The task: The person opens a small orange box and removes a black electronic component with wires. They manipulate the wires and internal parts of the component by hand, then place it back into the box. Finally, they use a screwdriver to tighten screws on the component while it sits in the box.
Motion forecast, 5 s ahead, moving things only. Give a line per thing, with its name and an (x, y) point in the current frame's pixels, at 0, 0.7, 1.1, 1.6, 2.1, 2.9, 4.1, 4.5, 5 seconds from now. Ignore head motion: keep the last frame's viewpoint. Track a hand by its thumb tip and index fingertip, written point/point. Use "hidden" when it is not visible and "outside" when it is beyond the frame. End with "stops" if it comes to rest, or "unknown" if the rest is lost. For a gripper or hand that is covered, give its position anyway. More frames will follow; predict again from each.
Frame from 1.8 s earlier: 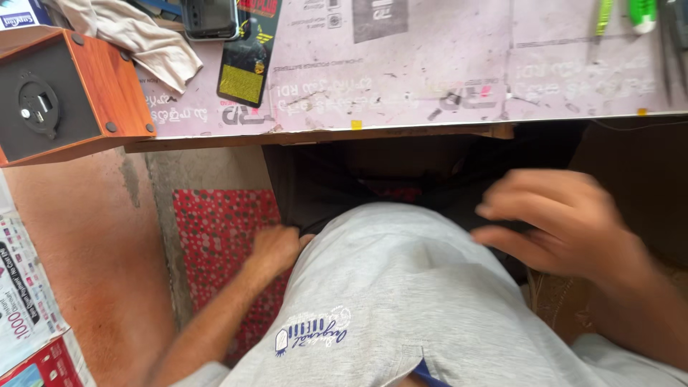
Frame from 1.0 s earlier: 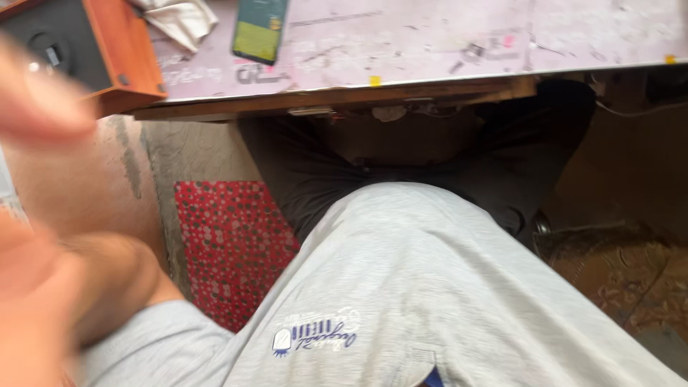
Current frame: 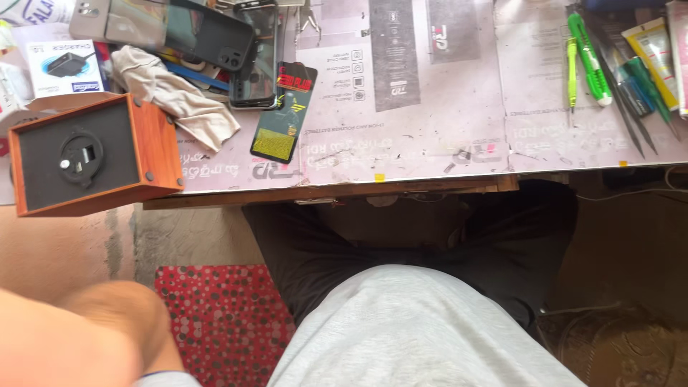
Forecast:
orange wooden speaker box: (91, 154) (91, 154) (91, 154) (91, 154) (116, 132) (331, 42) outside outside outside
round black panel with circuit board: (81, 157) (81, 157) (81, 157) (81, 157) (114, 132) (331, 39) hidden hidden hidden
left hand: (162, 168)/(137, 154) (432, 161)/(422, 156) (410, 167)/(402, 162) (277, 167)/(259, 160) (97, 169)/(117, 186) (310, 96)/(296, 98) (449, 24)/outside (400, 37)/outside outside
right hand: (375, 256)/(370, 217) (407, 130)/(413, 109) (415, 126)/(418, 112) (350, 145)/(348, 129) (209, 192)/(189, 108) (398, 110)/(397, 46) (439, 71)/outside (487, 1)/outside outside

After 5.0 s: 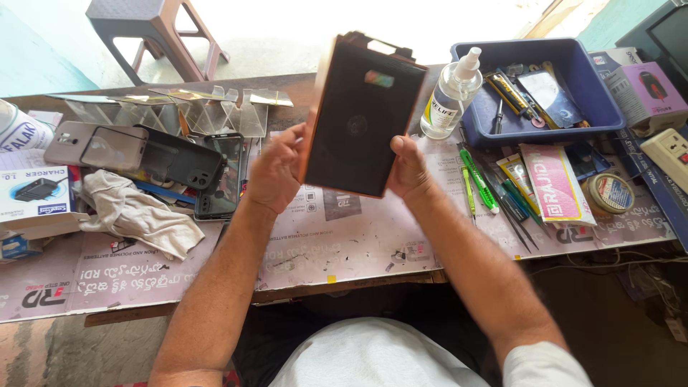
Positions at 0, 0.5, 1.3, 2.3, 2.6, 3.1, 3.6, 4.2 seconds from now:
orange wooden speaker box: (361, 116) (315, 128) (302, 128) (339, 141) (337, 133) (328, 146) (349, 141) (357, 146)
left hand: (292, 146)/(319, 123) (264, 149)/(259, 112) (305, 99)/(290, 92) (362, 133)/(339, 80) (343, 112)/(334, 96) (267, 156)/(293, 135) (300, 177)/(317, 148) (303, 223)/(275, 186)
right hand: (396, 138)/(363, 115) (342, 169)/(311, 143) (338, 225)/(341, 193) (376, 200)/(386, 167) (378, 196)/(395, 155) (376, 181)/(369, 153) (385, 163)/(378, 136) (393, 158)/(373, 135)

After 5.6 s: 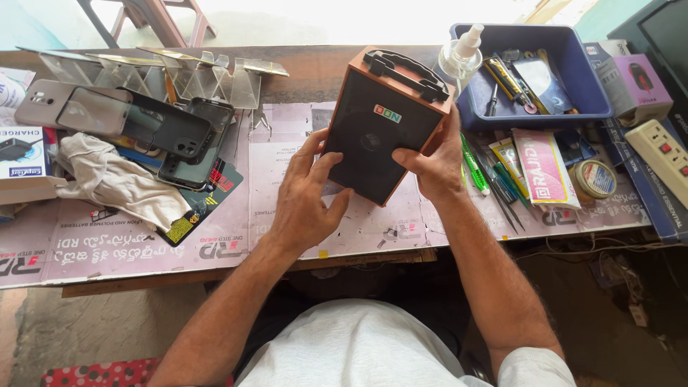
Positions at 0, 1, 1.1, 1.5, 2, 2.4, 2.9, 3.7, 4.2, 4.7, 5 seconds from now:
orange wooden speaker box: (385, 127) (371, 124) (357, 119) (298, 158) (300, 160) (343, 164) (348, 161) (359, 161) (356, 163) (359, 161) (361, 170)
round black panel with circuit board: hidden hidden hidden hidden (313, 162) (346, 161) (341, 159) (355, 157) (351, 157) (355, 152) (344, 144)
left hand: (350, 195)/(340, 158) (358, 195)/(322, 138) (361, 203)/(307, 131) (268, 192)/(223, 122) (225, 155)/(232, 123) (275, 147)/(288, 136) (347, 181)/(327, 125) (351, 182)/(344, 134) (344, 175)/(341, 137) (352, 169)/(349, 125) (342, 158)/(346, 110)
right hand: (396, 154)/(430, 90) (376, 170)/(412, 96) (352, 184)/(402, 112) (319, 214)/(339, 162) (359, 167)/(360, 127) (381, 164)/(390, 133) (387, 164)/(385, 140) (386, 166)/(385, 145) stops

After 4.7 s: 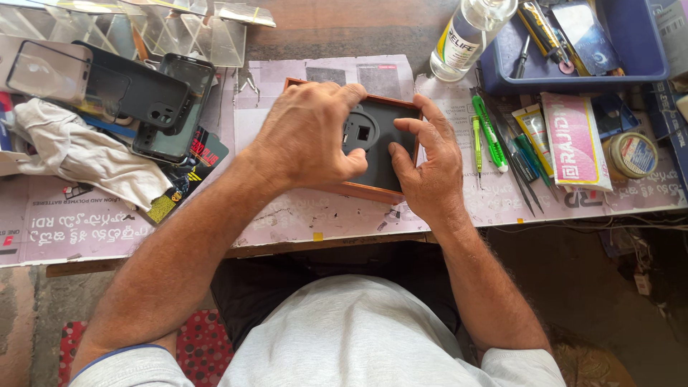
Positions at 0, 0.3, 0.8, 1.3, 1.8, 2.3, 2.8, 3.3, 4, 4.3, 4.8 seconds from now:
orange wooden speaker box: (363, 142) (364, 151) (344, 150) (344, 156) (339, 158) (337, 162) (325, 156) (342, 148) (342, 151) (339, 147) (339, 147)
round black panel with circuit board: (360, 131) (349, 123) (321, 116) (298, 103) (274, 88) (269, 85) (259, 78) (262, 73) (265, 81) (264, 82) (270, 66)
left hand: (355, 153)/(354, 96) (345, 142)/(352, 78) (303, 125)/(336, 83) (284, 115)/(321, 68) (261, 105)/(301, 53) (264, 111)/(297, 53) (258, 110)/(287, 47) (246, 102)/(289, 44) (236, 94)/(290, 52) (229, 81)/(300, 67) (242, 83)/(296, 60)
right hand: (391, 150)/(397, 127) (392, 150)/(397, 129) (391, 151)/(398, 128) (380, 155)/(386, 135) (355, 150)/(351, 136) (350, 149)/(357, 147) (331, 139)/(338, 131) (341, 165)/(340, 155) (349, 175)/(349, 161) (330, 154)/(334, 106) (304, 132)/(308, 71)

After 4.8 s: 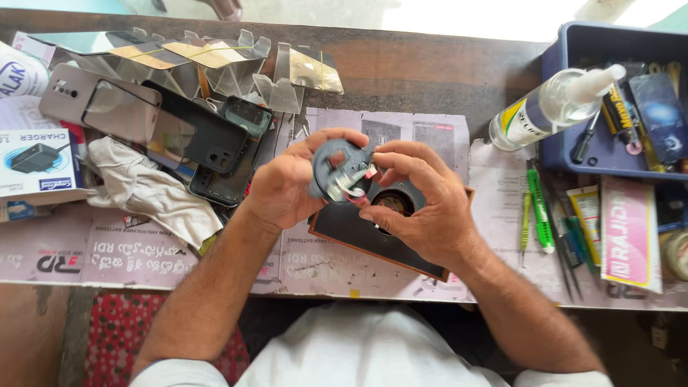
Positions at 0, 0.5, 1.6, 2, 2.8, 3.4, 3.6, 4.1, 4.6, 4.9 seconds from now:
round black panel with circuit board: (342, 171) (369, 194) (392, 301) stops
left hand: (305, 171)/(360, 137) (333, 237)/(359, 161) outside outside outside (349, 348)/(356, 328) (355, 361)/(349, 335) outside outside outside
right hand: (361, 215)/(374, 158) (441, 232)/(462, 213) outside outside outside (476, 301)/(471, 286) (482, 290)/(489, 280) outside outside outside

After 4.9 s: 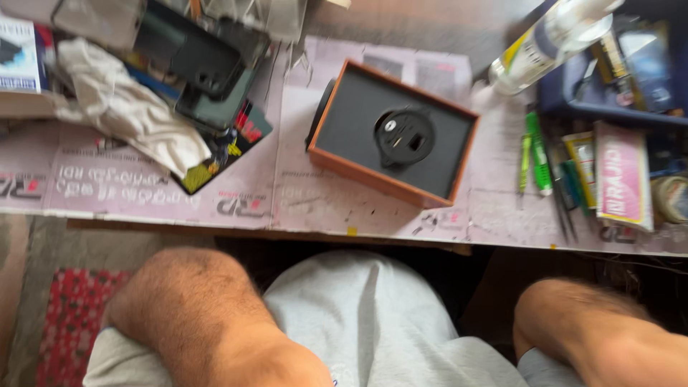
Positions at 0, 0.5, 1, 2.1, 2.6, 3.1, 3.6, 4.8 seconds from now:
orange wooden speaker box: (392, 134) (392, 134) (392, 134) (392, 134) (388, 133) (377, 143) (383, 150) (384, 143)
round black panel with circuit board: (404, 137) (404, 137) (404, 137) (388, 87) (381, 77) (378, 61) (379, 65) (372, 57)
left hand: outside (342, 340)/(334, 302) (396, 160)/(397, 87) (368, 120)/(393, 42) (367, 114)/(385, 32) (367, 90)/(376, 30) (369, 92)/(379, 30) (362, 84)/(368, 33)
right hand: (551, 365)/(565, 355) (489, 284)/(510, 262) (448, 142)/(462, 105) (421, 161)/(434, 127) (412, 157)/(416, 139) (385, 139)/(381, 127) (386, 138)/(381, 129) (378, 144)/(376, 138)

